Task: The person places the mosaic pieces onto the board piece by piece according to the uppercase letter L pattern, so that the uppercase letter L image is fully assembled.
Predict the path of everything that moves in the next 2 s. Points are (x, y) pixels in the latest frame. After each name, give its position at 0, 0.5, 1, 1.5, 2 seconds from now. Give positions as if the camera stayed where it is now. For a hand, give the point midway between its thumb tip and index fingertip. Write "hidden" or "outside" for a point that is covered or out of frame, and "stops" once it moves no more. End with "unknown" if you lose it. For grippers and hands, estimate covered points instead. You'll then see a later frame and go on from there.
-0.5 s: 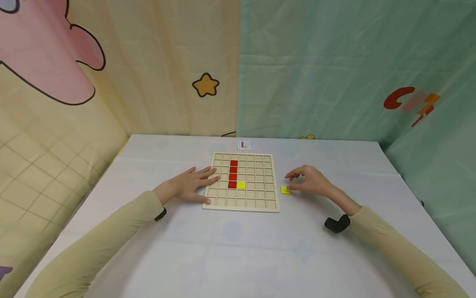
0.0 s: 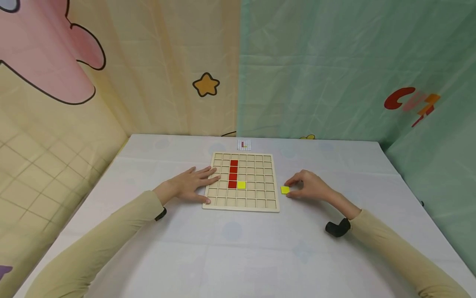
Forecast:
yellow square mosaic tile: (286, 190) (286, 189) (279, 181) (265, 176) (255, 179)
right hand: (286, 192) (286, 192) (280, 183) (265, 178) (255, 181)

